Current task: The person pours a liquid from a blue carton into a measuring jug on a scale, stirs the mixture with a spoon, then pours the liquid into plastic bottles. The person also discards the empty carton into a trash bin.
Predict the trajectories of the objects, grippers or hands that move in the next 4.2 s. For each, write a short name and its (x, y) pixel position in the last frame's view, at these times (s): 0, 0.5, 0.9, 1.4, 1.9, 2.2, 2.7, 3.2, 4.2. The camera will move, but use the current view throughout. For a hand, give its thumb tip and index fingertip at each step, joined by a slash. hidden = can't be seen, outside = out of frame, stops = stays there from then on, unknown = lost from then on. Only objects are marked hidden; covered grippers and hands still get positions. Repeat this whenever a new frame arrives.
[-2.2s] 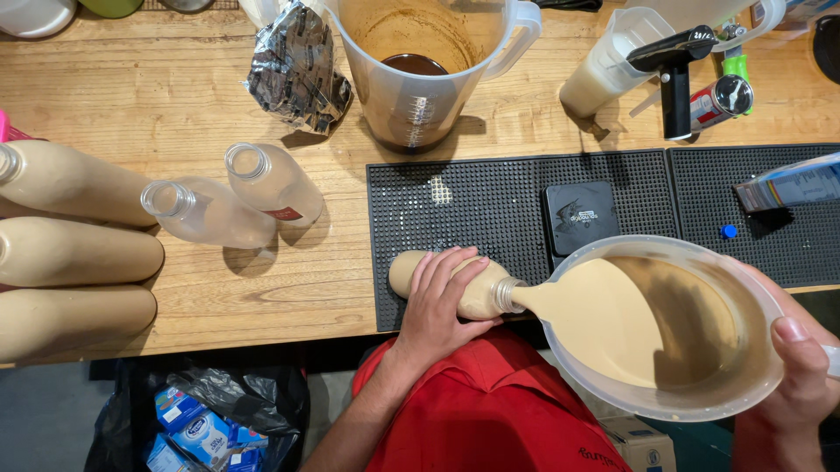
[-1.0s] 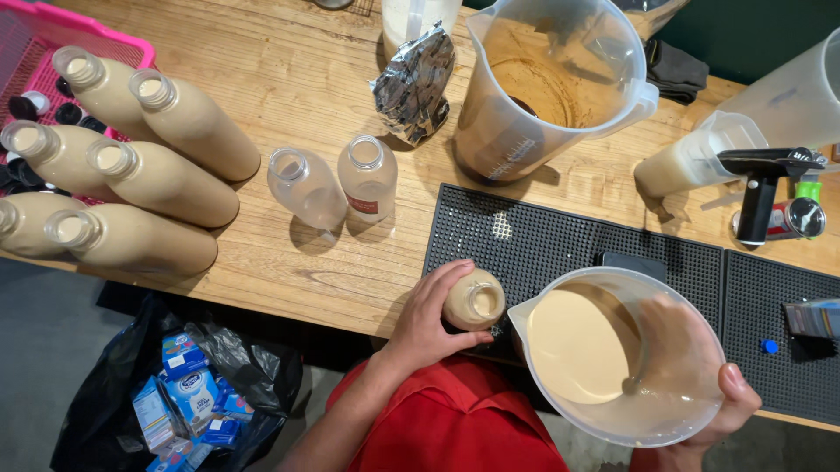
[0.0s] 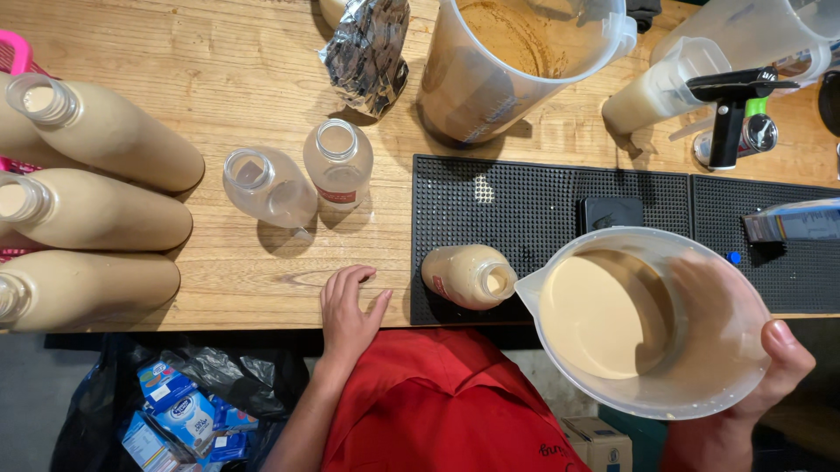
clear measuring jug of milky coffee: (643, 319) (656, 313) (655, 313) (654, 313) (654, 313) (652, 312) (608, 296) (612, 251) (591, 219)
plastic bottle with red label: (467, 275) (467, 275) (467, 275) (467, 275) (467, 275) (467, 275) (474, 274) (482, 246) (480, 171)
left hand: (390, 299)/(376, 282) (389, 299)/(380, 292) (389, 300)/(381, 294) (389, 301)/(380, 294) (389, 301)/(381, 295) (390, 300)/(383, 293) (500, 316)/(490, 251) (528, 271)/(514, 228) (516, 208)/(485, 150)
right hand: (780, 332)/(694, 268) (792, 327)/(722, 258) (788, 323)/(718, 256) (783, 323)/(714, 255) (783, 322)/(717, 256) (783, 322)/(715, 255) (723, 318)/(666, 268) (704, 285)/(670, 236) (569, 345)/(553, 330)

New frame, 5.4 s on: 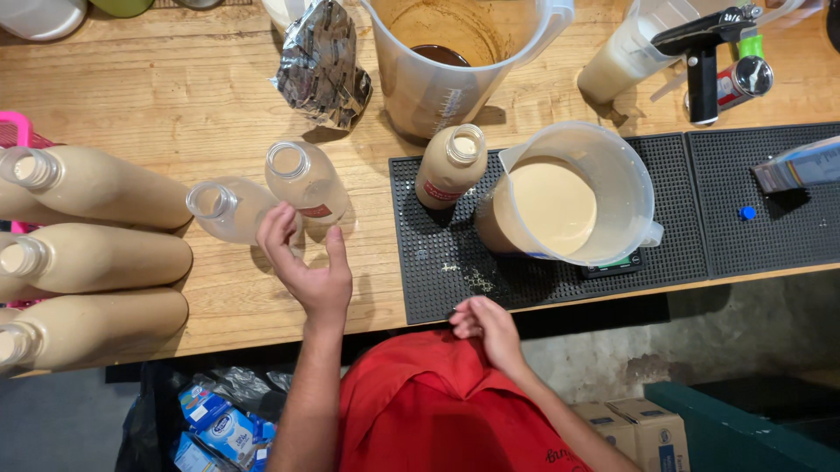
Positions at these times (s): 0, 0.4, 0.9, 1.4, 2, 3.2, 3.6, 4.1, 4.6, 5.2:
clear measuring jug of milky coffee: (567, 199) (567, 199) (567, 199) (567, 199) (567, 197) (686, 291) (697, 294) (707, 291) stops
plastic bottle with red label: (307, 182) (300, 177) (424, 249) (471, 257) (463, 255) (481, 272) stops
left hand: (338, 231)/(293, 216) (333, 229)/(273, 202) (427, 297)/(373, 235) (496, 293)/(453, 238) (499, 280)/(441, 240) (519, 307)/(498, 254) (523, 307)/(507, 257) stops
right hand: (473, 305)/(458, 312) (312, 214)/(325, 135) (416, 293)/(445, 217) (562, 305)/(590, 280) (671, 204)/(642, 178) (827, 292)/(762, 250) (837, 294)/(763, 235) outside/(774, 231) outside/(776, 231) outside/(785, 231)

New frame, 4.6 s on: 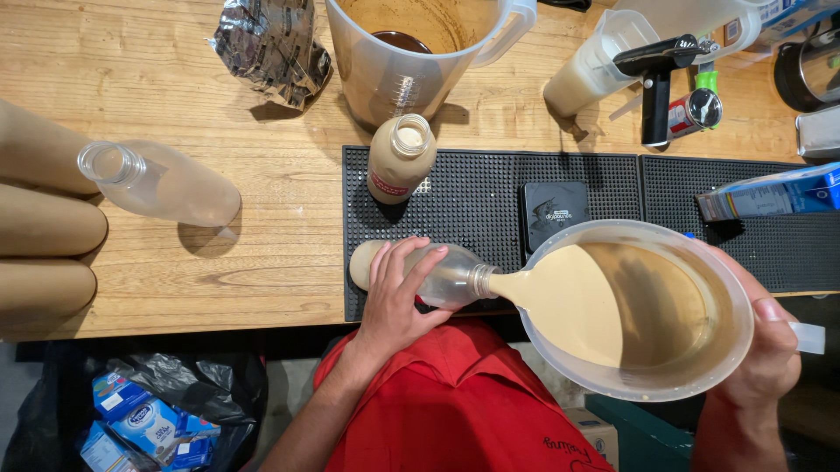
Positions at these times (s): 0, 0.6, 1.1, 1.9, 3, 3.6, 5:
right hand: (760, 316)/(699, 254) (767, 316)/(707, 254) (774, 317)/(704, 249) (756, 306)/(691, 247) (764, 291)/(687, 248) (766, 293)/(685, 249) (752, 297)/(678, 248)

